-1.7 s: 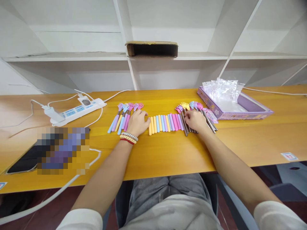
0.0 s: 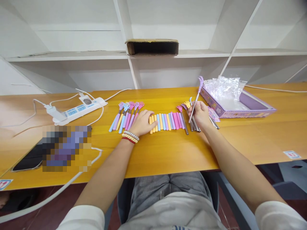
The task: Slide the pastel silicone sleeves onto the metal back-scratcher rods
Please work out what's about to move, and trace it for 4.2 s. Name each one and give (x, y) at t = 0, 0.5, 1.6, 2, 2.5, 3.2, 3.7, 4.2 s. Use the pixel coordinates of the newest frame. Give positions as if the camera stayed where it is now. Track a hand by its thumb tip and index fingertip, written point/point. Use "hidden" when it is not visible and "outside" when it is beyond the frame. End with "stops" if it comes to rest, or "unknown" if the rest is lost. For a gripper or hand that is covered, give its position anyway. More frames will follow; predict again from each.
purple-claw metal back scratcher: (196, 102) (184, 107) (166, 111) (171, 106) (175, 107) (187, 113) (186, 114) (181, 112)
purple silicone sleeve: hidden hidden hidden hidden (159, 112) (160, 118) (158, 119) (154, 119)
left hand: (156, 121)/(154, 115) (159, 125)/(156, 116) (157, 121)/(154, 114) (159, 119)/(158, 116) (161, 117)/(161, 115) (159, 120)/(162, 116) (162, 120)/(163, 114) (159, 120)/(160, 119)
right hand: (197, 100)/(191, 107) (180, 115)/(186, 118) (174, 132)/(172, 118) (171, 132)/(171, 114) (168, 121)/(169, 114) (187, 104)/(181, 112) (183, 109)/(176, 114) (187, 105)/(182, 110)

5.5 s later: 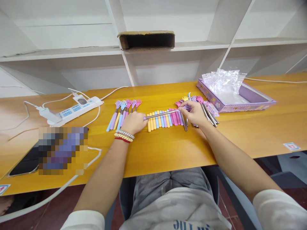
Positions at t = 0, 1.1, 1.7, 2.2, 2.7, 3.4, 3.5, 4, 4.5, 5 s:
purple-claw metal back scratcher: (168, 113) (169, 113) (168, 114) (170, 112) (172, 114) (171, 116) (172, 117) (172, 118) (175, 117) (175, 116)
purple silicone sleeve: (141, 119) (142, 120) (140, 119) (143, 117) (146, 119) (152, 119) (153, 120) (156, 120) (158, 121) (159, 120)
left hand: (146, 119)/(143, 122) (148, 118)/(146, 122) (148, 116)/(146, 118) (145, 118)/(140, 120) (153, 120)/(152, 119) (159, 121)/(158, 121) (160, 122)/(158, 122) (162, 122)/(159, 125) (163, 122)/(159, 126) (165, 122)/(162, 126)
right hand: (179, 109)/(179, 109) (179, 107)/(181, 109) (175, 109)/(178, 110) (182, 110)/(187, 109) (181, 114)/(184, 113) (175, 117)/(179, 116) stops

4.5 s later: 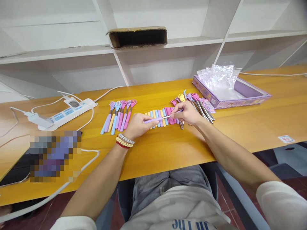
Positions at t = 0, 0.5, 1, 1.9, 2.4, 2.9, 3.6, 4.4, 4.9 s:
purple-claw metal back scratcher: (169, 116) (170, 115) (168, 117) (119, 99) (121, 105) stops
purple silicone sleeve: (153, 121) (154, 120) (152, 121) (115, 112) (118, 114) (118, 116) (117, 119) stops
yellow silicone sleeve: (140, 128) (140, 128) (140, 128) (140, 128) (140, 128) (140, 128) (140, 128) (139, 123) (130, 109)
left hand: (158, 122)/(155, 126) (160, 122)/(158, 125) (159, 122)/(156, 126) (117, 110)/(115, 113) (123, 114)/(118, 116) (134, 111)/(132, 108) (148, 116)/(145, 111) (149, 136)/(146, 111) (144, 116)/(135, 97)
right hand: (170, 117)/(173, 116) (170, 116)/(173, 116) (171, 116)/(173, 116) (186, 90)/(180, 98) (180, 95)/(177, 101) (183, 98)/(186, 106) (180, 106)/(184, 109) (180, 104)/(184, 109) (180, 100)/(184, 106)

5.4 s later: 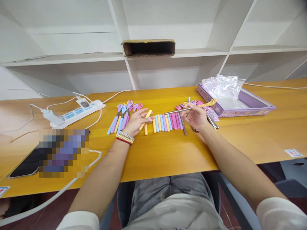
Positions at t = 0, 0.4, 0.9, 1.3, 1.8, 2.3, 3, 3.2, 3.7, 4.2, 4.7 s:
yellow-claw metal back scratcher: (189, 109) (185, 110) (184, 111) (181, 113) (174, 112) (171, 118) stops
yellow silicone sleeve: (145, 119) (150, 117) (152, 119) (151, 120) (148, 120) (147, 123) (147, 123) (148, 122) (148, 123) (144, 121) (143, 120)
left hand: (152, 119)/(150, 109) (153, 119)/(155, 114) (157, 120)/(158, 117) (156, 121)/(159, 115) (154, 119)/(155, 118) (153, 124)/(153, 124) (154, 125)/(154, 126) (154, 124)/(155, 123) (154, 124)/(154, 123) (149, 122)/(148, 123) (147, 122)/(148, 120)
right hand: (189, 106)/(186, 108) (193, 102)/(181, 110) (192, 104)/(181, 111) (187, 106)/(177, 112) (194, 100)/(187, 104) (185, 109)/(183, 112) (182, 110)/(186, 116) (183, 108)/(186, 115) (184, 105)/(186, 114) (181, 110)/(182, 114) (182, 111)/(179, 115)

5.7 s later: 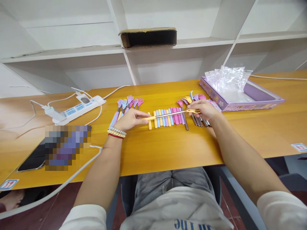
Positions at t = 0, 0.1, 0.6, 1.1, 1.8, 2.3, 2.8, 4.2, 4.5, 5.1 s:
yellow-claw metal back scratcher: (177, 113) (176, 113) (176, 114) (176, 116) (175, 117) (175, 117) (174, 118) (177, 116) (179, 116) (120, 99)
yellow silicone sleeve: (149, 118) (148, 118) (151, 119) (155, 120) (160, 121) (162, 121) (162, 121) (160, 120) (160, 122) hidden
left hand: (149, 123)/(151, 117) (148, 122)/(151, 117) (153, 122)/(153, 118) (158, 123)/(158, 120) (162, 125)/(163, 121) (161, 125)/(164, 121) (162, 125)/(164, 121) (164, 123)/(162, 125) (162, 123)/(165, 123) (121, 109)/(120, 112)
right hand: (188, 108)/(188, 111) (187, 110)/(187, 110) (186, 110)/(187, 110) (182, 112)/(185, 113) (179, 115)/(181, 115) (179, 115)/(181, 115) (178, 116)/(179, 116) (178, 110)/(177, 112) (178, 107)/(175, 109) (189, 96)/(184, 100)

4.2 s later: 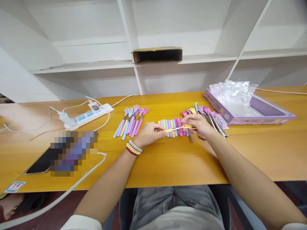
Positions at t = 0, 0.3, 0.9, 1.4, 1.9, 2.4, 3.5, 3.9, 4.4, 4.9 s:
yellow-claw metal back scratcher: (182, 128) (183, 128) (128, 108) (130, 111) stops
yellow silicone sleeve: (165, 131) (164, 133) hidden hidden (127, 124) (127, 128) stops
yellow silicone sleeve: (153, 131) (153, 131) (153, 131) (153, 131) (153, 131) (153, 131) (154, 130) (154, 130) (153, 130) (153, 120)
yellow-claw metal back scratcher: (193, 111) (193, 111) (193, 111) (193, 111) (193, 111) (193, 111) (195, 114) (195, 114) (198, 113) (198, 113)
left hand: (168, 133)/(166, 135) (167, 134)/(170, 134) (128, 117)/(127, 120) (129, 120)/(127, 123) (131, 118)/(129, 118) (154, 123)/(153, 121) (154, 125)/(152, 125) (154, 127)/(153, 125) (155, 128)/(153, 125) (152, 123)/(152, 124)
right hand: (183, 122)/(182, 123) (183, 119)/(179, 120) (194, 108)/(189, 112) (192, 109)/(187, 114) (196, 107)/(192, 113) (197, 117)/(198, 118) (196, 122)/(198, 121) (196, 121)/(200, 120) (197, 117)/(201, 120) (195, 111)/(199, 117)

